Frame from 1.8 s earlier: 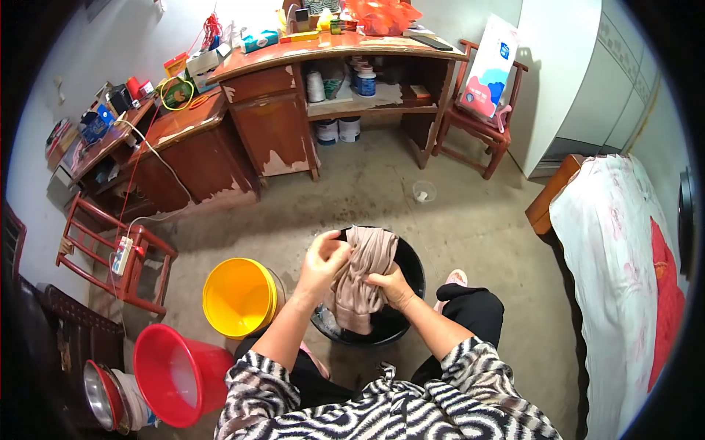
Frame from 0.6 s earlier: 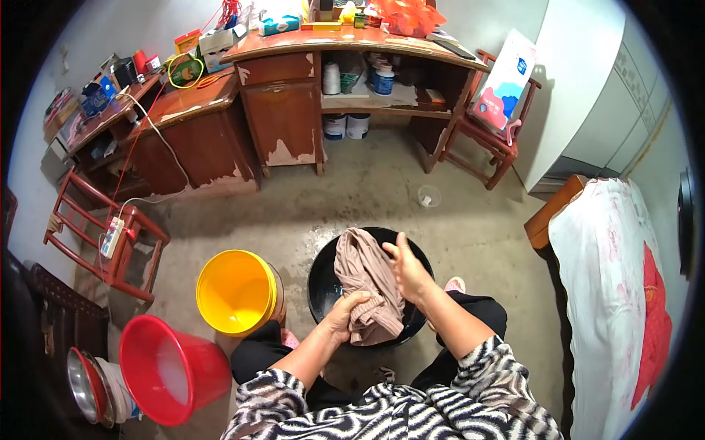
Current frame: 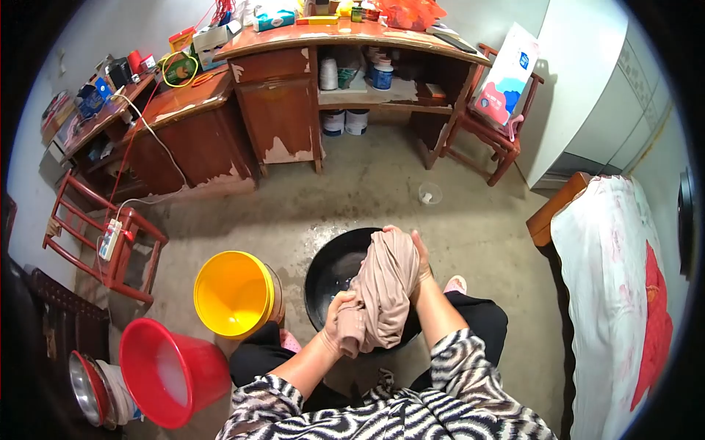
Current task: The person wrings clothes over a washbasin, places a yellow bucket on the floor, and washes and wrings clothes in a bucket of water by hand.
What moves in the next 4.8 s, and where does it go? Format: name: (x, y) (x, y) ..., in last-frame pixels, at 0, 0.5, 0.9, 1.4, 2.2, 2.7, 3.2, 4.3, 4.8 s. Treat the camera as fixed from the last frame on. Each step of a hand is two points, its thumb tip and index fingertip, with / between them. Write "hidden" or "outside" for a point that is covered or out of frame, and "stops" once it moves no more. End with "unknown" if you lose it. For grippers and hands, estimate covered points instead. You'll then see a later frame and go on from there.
beige garment: (381, 288) (373, 297) (357, 288) (367, 283) (379, 288) (400, 304) (353, 282) (250, 297) (250, 297)
left hand: (349, 293)/(376, 286) (370, 291)/(376, 286) (331, 275)/(359, 266) (340, 269)/(364, 258) (358, 279)/(368, 263) (393, 303)/(402, 292) (320, 262)/(324, 251) (247, 251)/(250, 245) (341, 286)/(342, 293)
right hand: (414, 232)/(386, 229) (356, 256)/(359, 248) (344, 244)/(351, 227) (382, 288)/(396, 261) (387, 261)/(381, 264) (374, 279)/(365, 285) (377, 253)/(362, 263) (373, 300)/(368, 269) (377, 287)/(366, 280)

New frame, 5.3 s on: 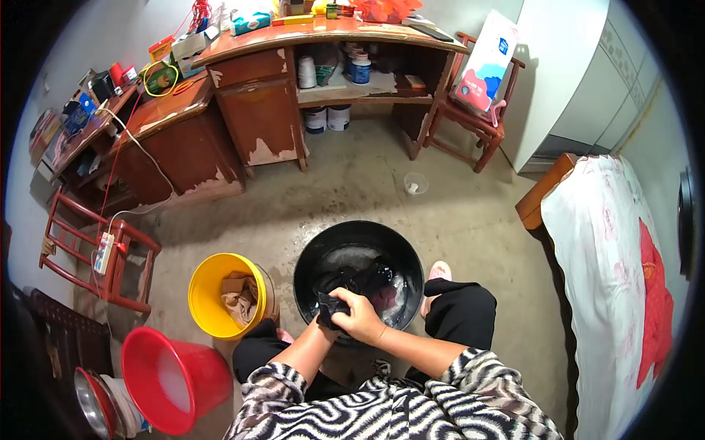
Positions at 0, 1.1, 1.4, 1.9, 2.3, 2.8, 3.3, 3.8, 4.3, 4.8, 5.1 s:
black garment: (344, 295) (345, 278) (350, 278) (329, 281) (349, 285) (342, 278) (343, 276) (343, 282) (362, 281) (341, 291) (338, 287)
left hand: (323, 287)/(339, 282) (320, 273)/(306, 280) (321, 268)/(326, 279) (322, 283)/(332, 279) (331, 273)/(341, 272) (316, 269)/(306, 266) (316, 274)/(320, 279) (317, 275)/(335, 266) (331, 264)/(336, 268) (299, 258)/(308, 248) (295, 256)/(304, 244)
right hand: (335, 312)/(329, 300) (362, 302)/(348, 272) (356, 276)/(350, 268) (323, 321)/(324, 291) (347, 272)/(356, 253) (348, 303)/(347, 271) (359, 275)/(358, 268) (325, 303)/(341, 300) (380, 271)/(375, 262) (357, 310)/(347, 292) (356, 330)/(345, 310)

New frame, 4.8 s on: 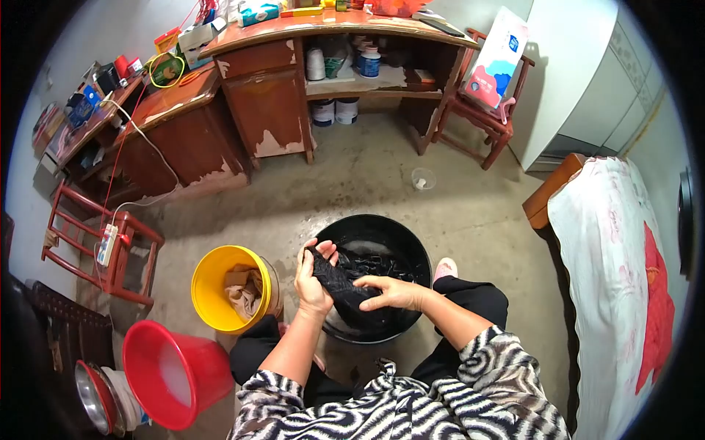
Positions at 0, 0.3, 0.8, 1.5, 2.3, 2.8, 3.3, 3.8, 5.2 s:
black garment: (348, 286) (345, 282) (345, 286) (342, 290) (373, 282) (363, 274) (358, 273) (341, 264) (359, 290)
left hand: (306, 251)/(316, 241) (303, 249)/(312, 237) (296, 246)/(308, 235) (285, 247)/(296, 237) (355, 279)/(332, 244) (373, 275)/(351, 250) (342, 264)/(347, 245) (293, 237)/(305, 225) (315, 252)/(348, 265)
right hand: (364, 306)/(355, 287) (363, 327)/(353, 306) (372, 325)/(354, 310) (378, 337)/(383, 320) (403, 255)/(403, 260) (380, 246)/(364, 262) (382, 231)/(360, 247) (385, 281)/(370, 287) (355, 284)/(339, 276)

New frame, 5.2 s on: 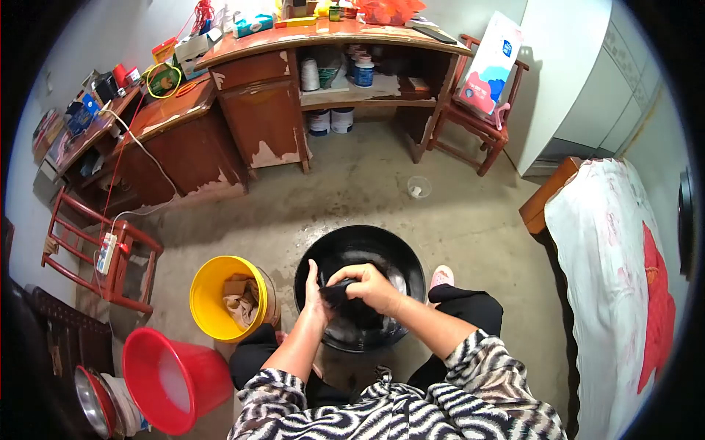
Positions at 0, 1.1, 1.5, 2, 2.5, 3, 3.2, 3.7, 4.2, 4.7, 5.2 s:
black garment: (352, 299) (361, 291) (339, 286) (342, 280) (334, 284) (354, 292) (341, 291) (342, 265) (351, 293) (349, 285) (353, 292)
left hand: (309, 263)/(342, 275) (358, 288)/(339, 249) (328, 277)/(328, 260) (302, 259)/(304, 245) (305, 283)/(310, 279) (335, 276)/(336, 273) (313, 269)/(315, 265) (330, 276)/(332, 262) (340, 293)/(315, 256) (342, 281)/(330, 262) (337, 284)/(323, 259)
right hand: (348, 294)/(331, 286) (346, 276)/(342, 263) (360, 262)/(343, 277) (385, 282)/(376, 267) (322, 314)/(310, 295) (354, 257)/(365, 252) (373, 310)/(366, 294) (349, 251)/(332, 222) (361, 294)/(343, 281) (352, 299)/(350, 292) (365, 274)/(350, 267)

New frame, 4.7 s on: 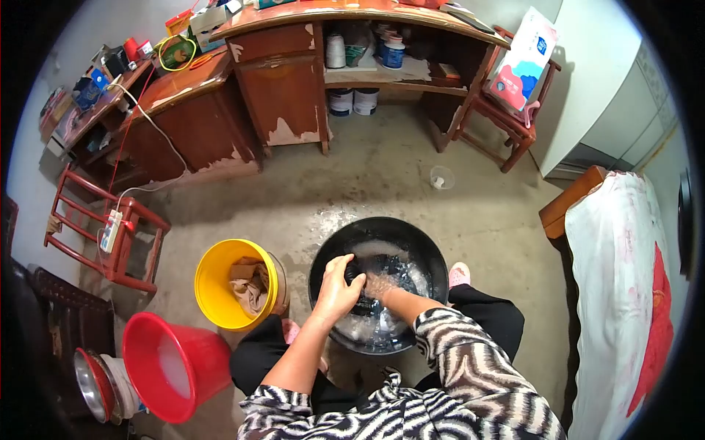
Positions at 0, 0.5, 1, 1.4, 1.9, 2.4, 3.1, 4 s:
black garment: (366, 279) (372, 290) (360, 270) (350, 270) (351, 274) (378, 275) (380, 271) (376, 285)
left hand: (362, 278)/(350, 256) (356, 281)/(343, 253) (386, 318)/(343, 261) (361, 281)/(347, 264) (315, 255)/(323, 246) (379, 289)/(350, 245) (354, 266)/(378, 261) (357, 268)/(383, 267)
right hand: (367, 292)/(365, 284) (386, 271)/(370, 262) (365, 257)/(344, 223) (389, 282)/(367, 244) (391, 315)/(398, 248) (376, 294)/(377, 268) (392, 278)/(384, 261) (430, 252)/(395, 259)

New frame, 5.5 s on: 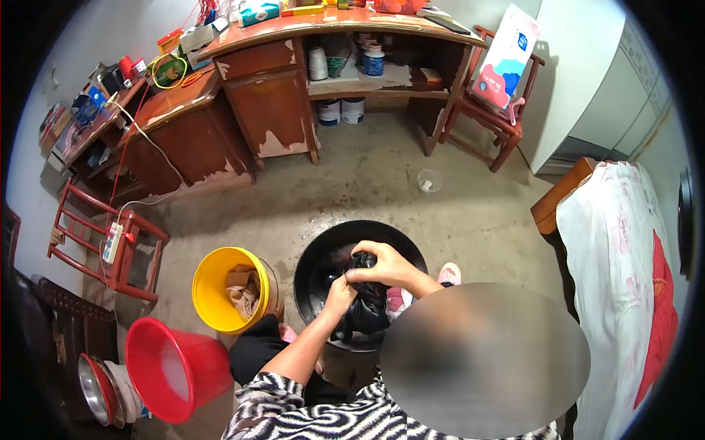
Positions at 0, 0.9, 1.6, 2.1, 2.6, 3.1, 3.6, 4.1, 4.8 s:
black garment: (366, 295) (350, 301) (347, 276) (345, 275) (352, 267) (365, 271) (380, 310) (360, 306) (369, 303)
left hand: (356, 284)/(362, 277) (335, 265)/(351, 263) (331, 271)/(362, 267) (298, 260)/(341, 252) (320, 261)/(329, 245) (352, 277)/(354, 243) (385, 317)/(398, 305) (391, 346)/(396, 336) (372, 303)/(375, 301)
right hand: (350, 276)/(352, 258) (333, 272)/(337, 263) (338, 327)/(332, 316) (352, 304)/(362, 285) (378, 253)/(380, 241) (376, 239)/(367, 246) (365, 282)/(352, 282) (346, 301)/(337, 305) (351, 273)/(339, 284)

